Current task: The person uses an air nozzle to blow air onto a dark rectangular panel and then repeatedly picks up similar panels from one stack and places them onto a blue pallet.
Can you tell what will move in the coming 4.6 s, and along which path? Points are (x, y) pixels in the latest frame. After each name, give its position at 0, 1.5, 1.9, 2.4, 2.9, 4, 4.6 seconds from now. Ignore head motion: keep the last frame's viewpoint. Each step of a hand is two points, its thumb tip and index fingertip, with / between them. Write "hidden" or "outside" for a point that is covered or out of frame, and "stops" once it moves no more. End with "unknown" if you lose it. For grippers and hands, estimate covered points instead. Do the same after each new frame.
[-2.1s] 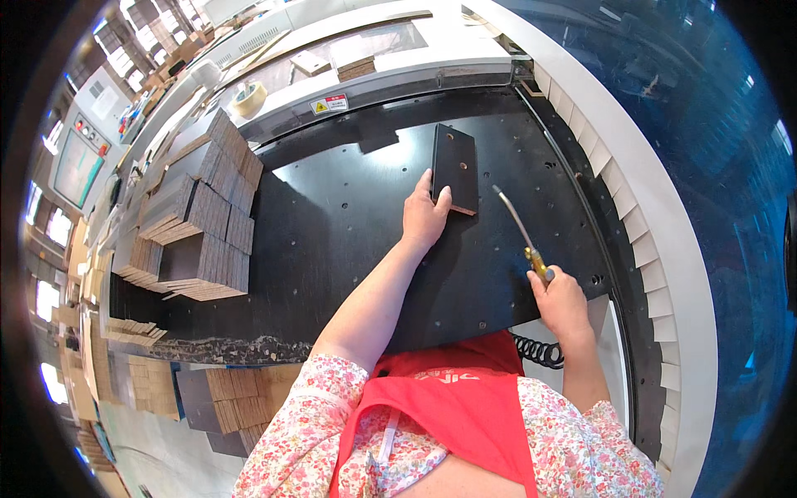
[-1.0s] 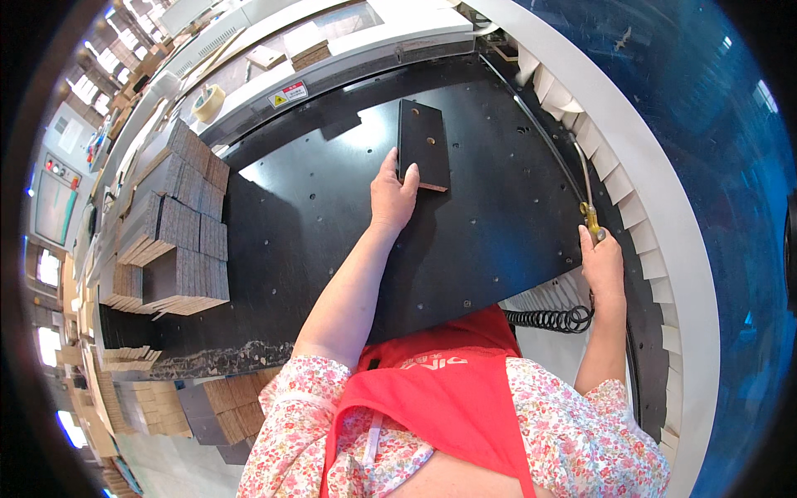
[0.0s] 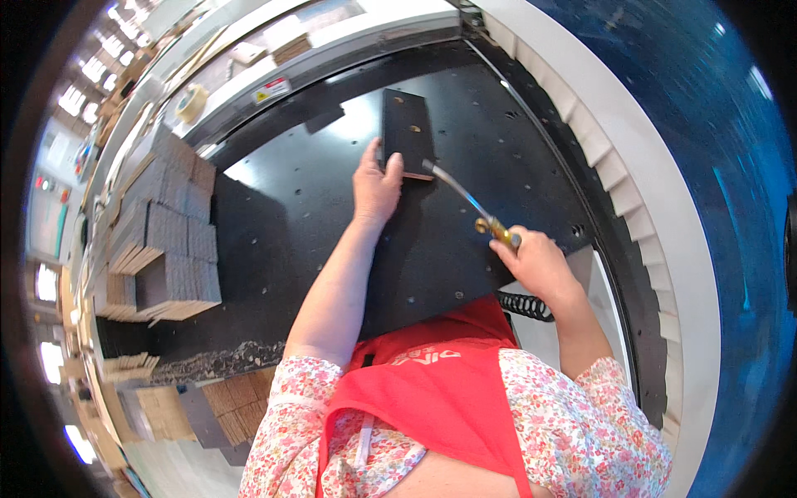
dark rectangular panel with two holes: (407, 133) (168, 411) (238, 480) (237, 458) stops
yellow air blow gun with metal nozzle: (497, 229) hidden hidden hidden hidden (594, 252) (594, 252)
plain dark rectangular panel: (151, 283) (151, 283) (151, 283) (151, 283) (151, 283) (154, 304) (140, 288)
left hand: (398, 157)/(383, 145) (204, 418)/(193, 412) (258, 477)/(258, 479) (257, 457)/(261, 464) (259, 459)/(263, 468) (161, 324)/(165, 322) (167, 324)/(166, 310)
right hand: (493, 243)/(510, 246) (402, 270)/(406, 268) (388, 266)/(388, 261) (390, 262)/(388, 258) (391, 262)/(388, 258) (387, 268)/(382, 265) (387, 271)/(382, 268)

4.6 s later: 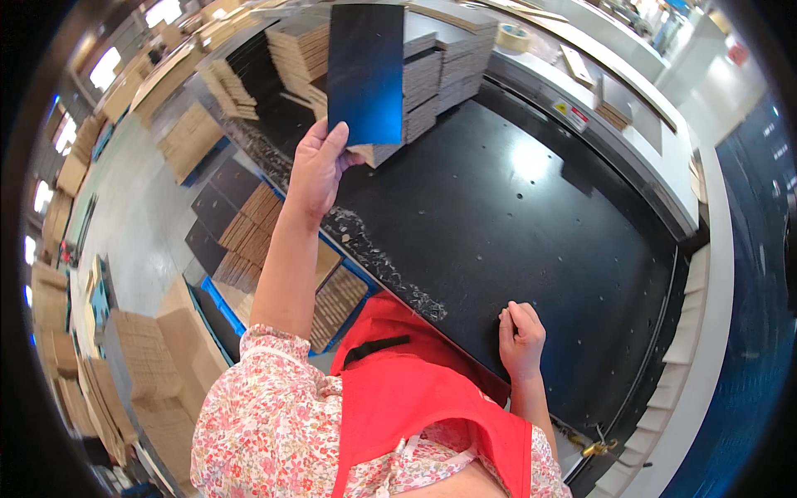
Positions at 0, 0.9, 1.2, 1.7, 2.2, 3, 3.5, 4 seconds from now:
plain dark rectangular panel: (366, 75) (572, 275) (588, 277) stops
left hand: (339, 122)/(352, 114) (515, 264)/(530, 239) (482, 214)/(482, 200) stops
right hand: (504, 312)/(506, 308) (570, 289)/(572, 283) (587, 295)/(590, 289) stops

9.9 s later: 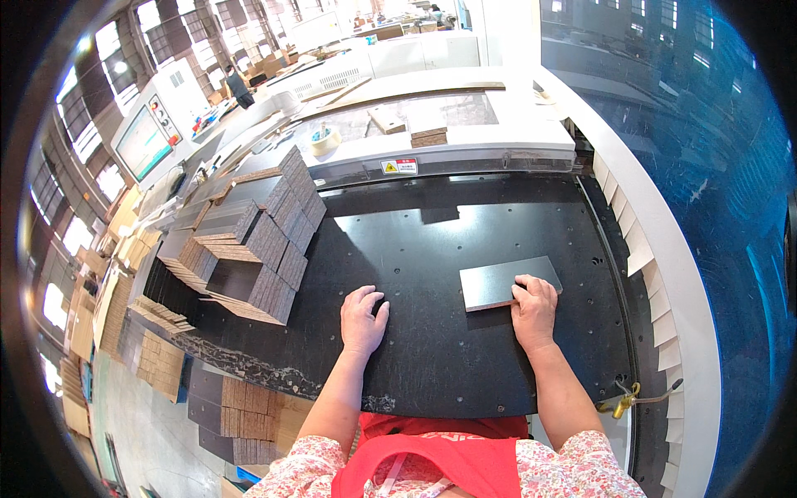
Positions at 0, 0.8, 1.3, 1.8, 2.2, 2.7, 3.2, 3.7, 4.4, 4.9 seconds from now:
plain dark rectangular panel: (509, 283) (508, 283) (510, 252) (514, 228) (530, 234) (534, 239) (528, 237) (537, 196) (557, 169) (556, 171)
dark rectangular panel with two holes: hidden (466, 180) (466, 180) (465, 179) (452, 209) (437, 251) (433, 251) (432, 247) stops
left hand: (386, 306)/(379, 295) (385, 305)/(380, 295) (424, 250)/(419, 238) (450, 208)/(436, 183) (432, 234)/(426, 225) (416, 283)/(407, 261) (419, 285)/(408, 264) (421, 288)/(410, 262) (420, 293)/(411, 264) (421, 295)/(410, 266)
right hand: (516, 301)/(515, 290) (515, 302)/(513, 291) (525, 282)/(522, 272) (513, 286)/(517, 278) (516, 281)/(521, 271) (523, 276)/(525, 270) (526, 276)/(531, 274) (536, 226)/(544, 222) (557, 189)/(569, 186) (544, 186)/(572, 188)

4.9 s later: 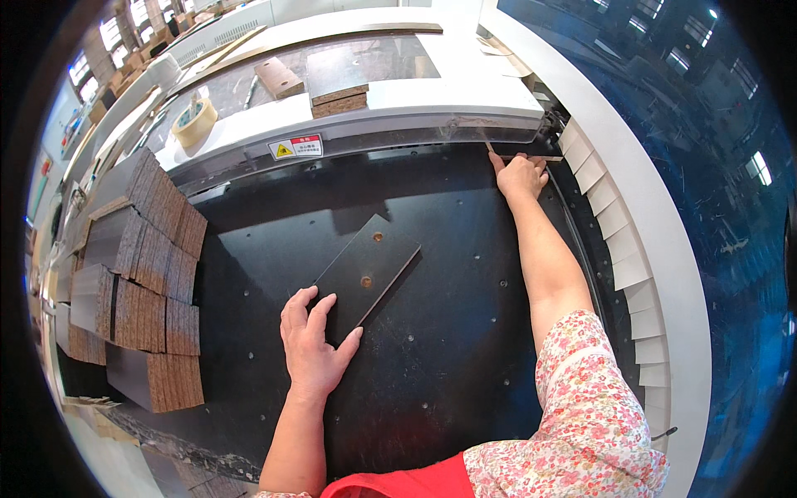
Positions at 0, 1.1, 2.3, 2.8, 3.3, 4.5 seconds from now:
plain dark rectangular panel: (522, 146) (546, 158) (546, 158) (546, 158) (546, 158) hidden
dark rectangular panel with two holes: (365, 279) (362, 282) (441, 360) (439, 361) (439, 359) (509, 250)
right hand: (492, 155)/(526, 158) (469, 188)/(501, 177) (452, 352)/(450, 351) (452, 353)/(448, 351) (454, 351)/(450, 351) (525, 333)/(532, 323)

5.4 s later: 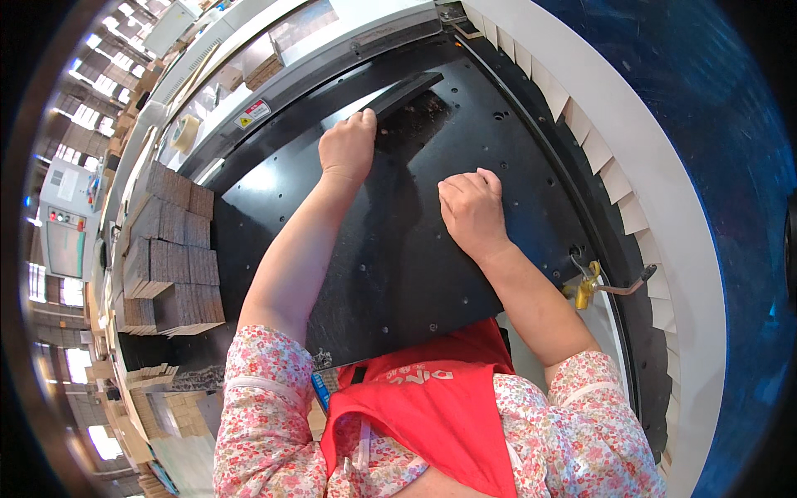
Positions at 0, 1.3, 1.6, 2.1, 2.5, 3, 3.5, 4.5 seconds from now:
yellow air blow gun with metal nozzle: (587, 285) (591, 277) (570, 307) (445, 339) (602, 238) (604, 266) (601, 279) hidden
dark rectangular panel with two holes: (397, 98) (280, 145) (261, 178) (264, 184) (262, 188) (326, 184) (317, 186) (228, 462)
left hand: (361, 129)/(367, 119) (296, 182)/(285, 180) (254, 210)/(245, 208) (260, 218)/(251, 213) (263, 217)/(255, 213) (313, 231)/(310, 217) (303, 229)/(299, 216) (251, 479)/(250, 480)
right hand: (442, 195)/(439, 192) (573, 273)/(599, 255) (547, 296)/(562, 270) (457, 344)/(485, 334) (594, 246)/(611, 252) (585, 258)/(600, 239) (540, 333)/(554, 314) (385, 294)/(380, 288)

